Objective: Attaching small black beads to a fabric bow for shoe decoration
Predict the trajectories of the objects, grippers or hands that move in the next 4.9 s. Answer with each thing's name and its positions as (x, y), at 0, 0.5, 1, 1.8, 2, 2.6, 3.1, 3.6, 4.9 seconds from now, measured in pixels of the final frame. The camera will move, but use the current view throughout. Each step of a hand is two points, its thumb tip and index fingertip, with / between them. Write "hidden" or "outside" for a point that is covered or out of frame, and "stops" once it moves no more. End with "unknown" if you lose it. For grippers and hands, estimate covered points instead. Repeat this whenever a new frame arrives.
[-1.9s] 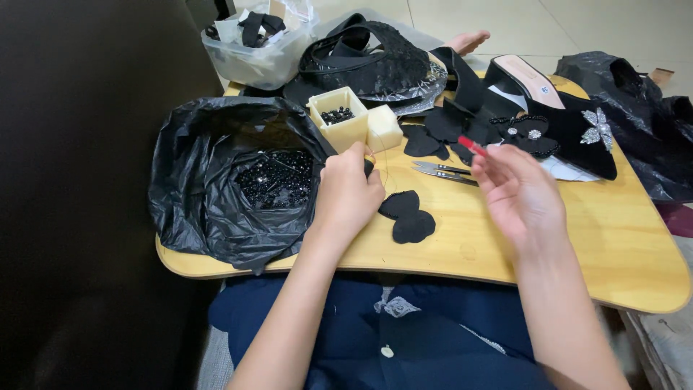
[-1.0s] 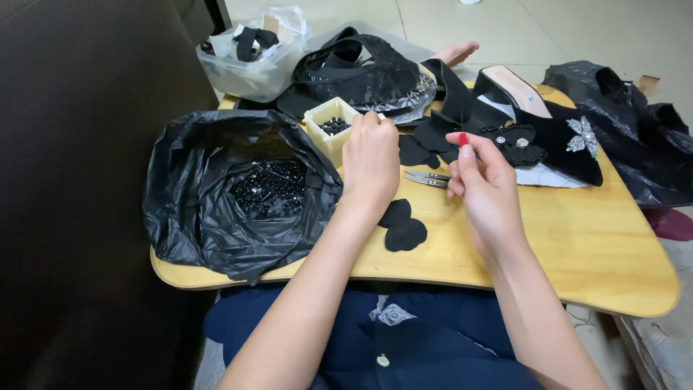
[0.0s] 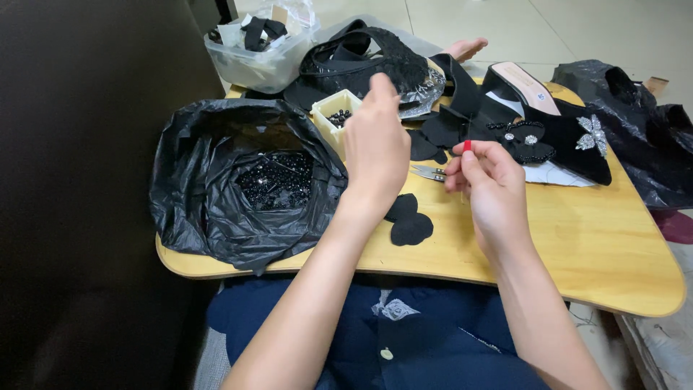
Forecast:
length of black thread: hidden (378, 182) (390, 169) (398, 169) (398, 169) (398, 169) (398, 169) (398, 169) (397, 175)
left hand: (393, 100)/(391, 100) (344, 146)/(346, 150) (380, 170)/(384, 152) (389, 178)/(398, 154) (389, 180)/(399, 155) (389, 180)/(399, 155) (388, 180)/(399, 156) (387, 182)/(399, 158) (380, 184)/(393, 176)
right hand: (467, 151)/(454, 146) (425, 150)/(406, 152) (402, 166)/(396, 168) (410, 172)/(407, 169) stops

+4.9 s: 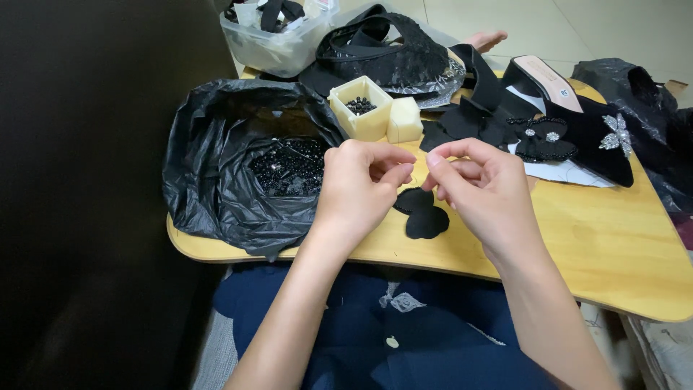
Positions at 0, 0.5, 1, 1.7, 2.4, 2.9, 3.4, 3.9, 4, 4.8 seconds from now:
length of black thread: (420, 160) (419, 159) (401, 165) hidden hidden hidden hidden hidden hidden hidden
left hand: (402, 168)/(416, 161) (401, 167)/(413, 161) (353, 151)/(361, 145) (418, 137)/(416, 141) (424, 163)/(425, 168) (426, 162)/(427, 168) (428, 166)/(430, 171) (422, 172)/(428, 172) (421, 172)/(428, 172) (418, 154)/(419, 152)
right hand: (432, 159)/(427, 156) (434, 156)/(426, 155) (448, 160)/(439, 143) (462, 153)/(452, 138) (449, 153)/(443, 139) (446, 156)/(440, 142) (444, 158)/(439, 145) (442, 160)/(438, 146) (441, 161)/(435, 147) (438, 173)/(439, 149)

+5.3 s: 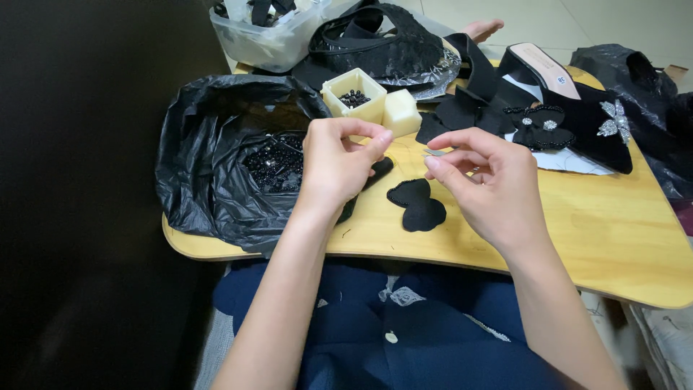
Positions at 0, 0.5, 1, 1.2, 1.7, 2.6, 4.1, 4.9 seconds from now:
left hand: (382, 136)/(383, 133) (378, 138)/(376, 135) (376, 142)/(376, 137) (373, 138)/(374, 128) (415, 172)/(416, 160) (435, 164)/(435, 158) (399, 153)/(403, 161) (343, 144)/(344, 147)
right hand: (431, 164)/(427, 144) (430, 160)/(427, 144) (432, 156)/(427, 141) (438, 152)/(429, 139) (450, 145)/(445, 137) (443, 152)/(444, 141) (434, 158)/(441, 142) (482, 157)/(485, 148)

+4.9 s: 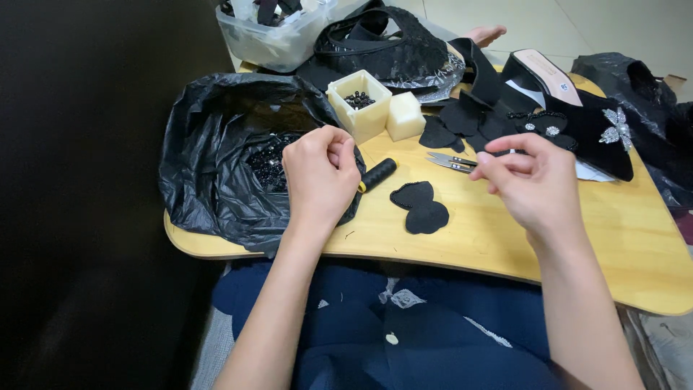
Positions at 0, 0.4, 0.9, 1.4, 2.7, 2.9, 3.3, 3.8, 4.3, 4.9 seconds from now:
black thread spool: (377, 174) (377, 174) (377, 174) (377, 174) (375, 191) (368, 191) (374, 186) stops
length of black thread: (412, 151) (393, 147) (370, 144) hidden (392, 132) (399, 125) (420, 124) (402, 155) (374, 141) (410, 139)
left hand: (347, 146)/(348, 149) (356, 148)/(357, 149) (362, 151)/(363, 155) (350, 132)/(349, 139) (278, 135)/(282, 135) (278, 135)/(282, 135) (275, 131)/(279, 135) (303, 116)/(304, 117) (363, 131)/(363, 130) (396, 122)/(423, 159)
right hand: (484, 160)/(487, 152) (509, 161)/(520, 148) (375, 151)/(373, 148) (382, 154)/(378, 157) (502, 130)/(496, 135) (520, 120)/(514, 127) (567, 130)/(561, 128) (526, 120)/(521, 122) (382, 139)/(382, 126) (425, 108)/(420, 108)

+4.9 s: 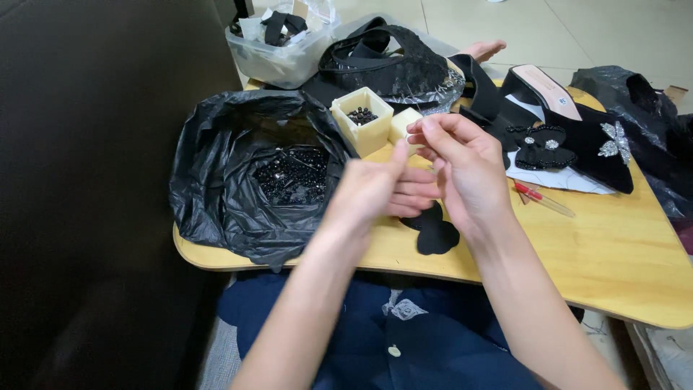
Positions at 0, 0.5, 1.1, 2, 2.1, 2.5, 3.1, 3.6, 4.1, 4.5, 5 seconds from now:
small cream cube: (406, 127) (406, 127) (406, 127) (406, 127) (406, 127) (410, 137) (406, 144) (404, 142) (413, 137) stops
length of black thread: (409, 152) (425, 138) (426, 150) (427, 166) (422, 166) (423, 195) hidden hidden hidden (437, 185) (411, 163)
left hand: (395, 136)/(423, 171) (408, 139)/(419, 146) (402, 142)/(412, 148) (365, 145)/(378, 142) (366, 145)/(378, 143) (381, 153)/(390, 155) (381, 152)/(389, 154) (380, 152)/(388, 155) (383, 138)/(391, 140) (379, 143)/(393, 141) (378, 134)/(387, 136)
right hand: (423, 121)/(418, 122) (434, 134)/(431, 133) (510, 113)/(501, 116) (554, 155)/(547, 156) (543, 155)/(537, 154) (434, 125)/(436, 131) (417, 141)/(423, 152) (415, 156)/(417, 160) (429, 175)/(412, 153) (454, 147)/(445, 136) (415, 165)/(415, 166)

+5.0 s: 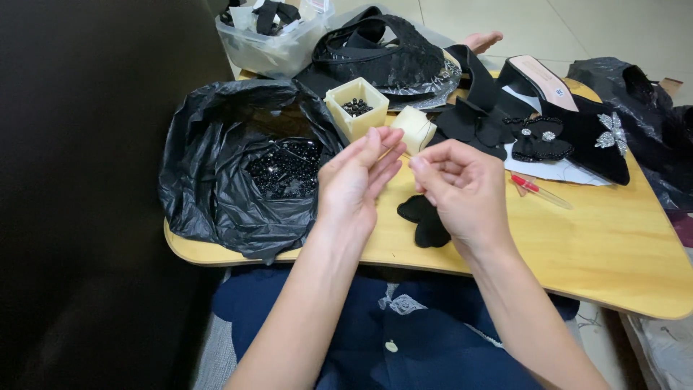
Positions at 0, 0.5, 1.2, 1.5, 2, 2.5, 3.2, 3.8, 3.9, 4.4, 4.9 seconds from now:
metal thread snips: (445, 166) (445, 166) (445, 166) (445, 166) (471, 150) (398, 189) (398, 189) (396, 188) (396, 188) (401, 189) (443, 145)
length of black thread: (409, 157) (418, 167) (433, 176) (446, 195) (432, 190) (382, 207) (382, 205) hidden hidden hidden (429, 194)
left hand: (376, 127)/(385, 130) (375, 133)/(381, 133) (369, 139)/(378, 140) (374, 160)/(383, 160) (366, 186)/(371, 189) (369, 176)/(371, 179) (377, 178)/(380, 179) (379, 180)/(382, 181) (378, 180)/(383, 180) (380, 180)/(384, 179) (371, 174)/(380, 178)
right hand: (413, 159)/(413, 160) (444, 185)/(441, 185) (480, 199)/(474, 201) (480, 181)/(484, 179) (502, 159)/(493, 153) (397, 166)/(400, 207) (388, 168)/(392, 199) (391, 172)/(395, 197) (392, 169)/(396, 197) (394, 165)/(400, 198) (455, 148)/(457, 160)

